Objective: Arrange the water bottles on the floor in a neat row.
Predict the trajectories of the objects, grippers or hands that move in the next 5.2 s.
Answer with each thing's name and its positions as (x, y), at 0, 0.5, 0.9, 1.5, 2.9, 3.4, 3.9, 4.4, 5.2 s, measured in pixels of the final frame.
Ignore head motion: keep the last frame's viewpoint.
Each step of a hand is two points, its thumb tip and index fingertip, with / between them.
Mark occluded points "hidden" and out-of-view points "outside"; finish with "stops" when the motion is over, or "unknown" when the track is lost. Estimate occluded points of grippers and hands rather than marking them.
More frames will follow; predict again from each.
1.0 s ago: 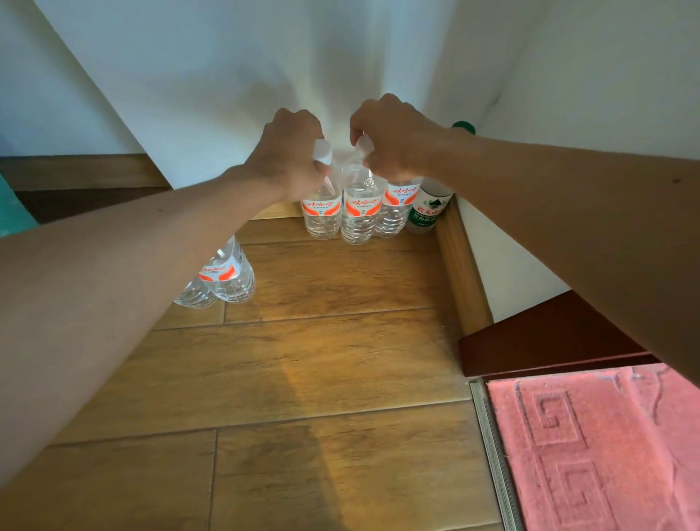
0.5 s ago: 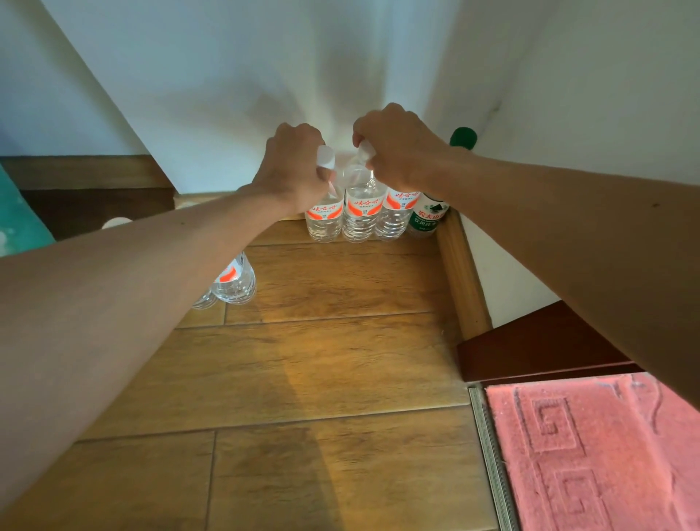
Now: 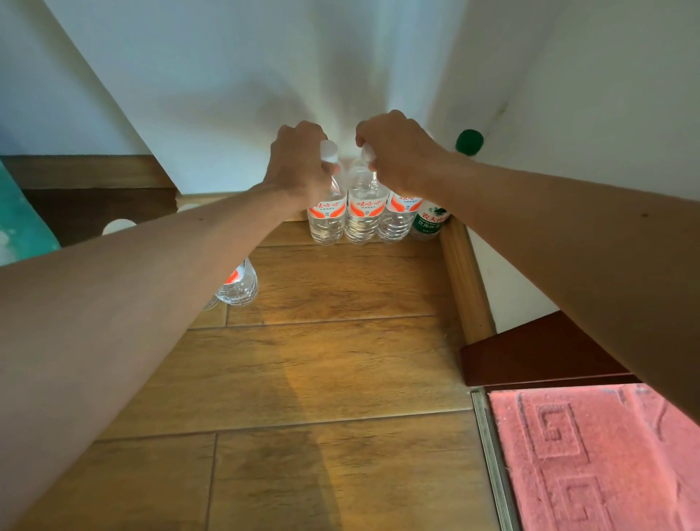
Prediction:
clear water bottle with red and white label: (211, 303) (211, 303) (211, 303) (211, 303) (147, 287) (148, 289) (164, 283) (170, 282) (181, 279)
clear water bottle with red and white label: (237, 280) (237, 280) (237, 280) (237, 280) (247, 261) (248, 265) (251, 261) (251, 260) (261, 256)
left hand: (332, 158)/(324, 144) (317, 169)/(313, 131) (248, 141)/(248, 135) (125, 267)/(140, 221) (159, 238)/(118, 240) (177, 236)/(120, 236) (188, 241)/(154, 237) (171, 256)/(183, 232) (181, 249)/(192, 220)
right hand: (386, 160)/(365, 139) (364, 160)/(357, 126) (266, 134)/(255, 99) (180, 239)/(161, 201) (229, 237)/(201, 234) (225, 259)/(205, 246) (218, 245)/(207, 231) (191, 237)/(209, 203) (214, 235)/(222, 199)

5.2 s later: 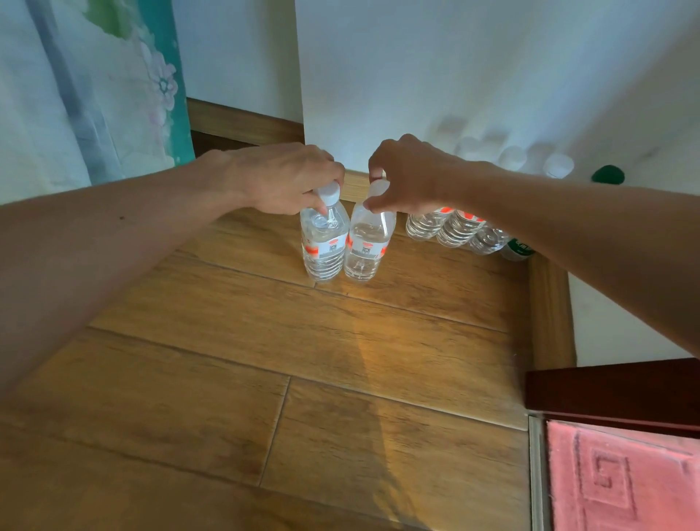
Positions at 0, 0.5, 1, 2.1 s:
clear water bottle with red and white label: (325, 235) (338, 208) (362, 190) (372, 179)
clear water bottle with red and white label: (370, 234) (384, 215) (406, 182) (407, 185)
left hand: (326, 209)/(337, 187) (350, 173)/(328, 161) (375, 145)/(363, 136) (389, 132)/(373, 115)
right hand: (357, 205)/(366, 175) (377, 178)/(386, 152) (416, 143)/(411, 126) (432, 144)/(406, 125)

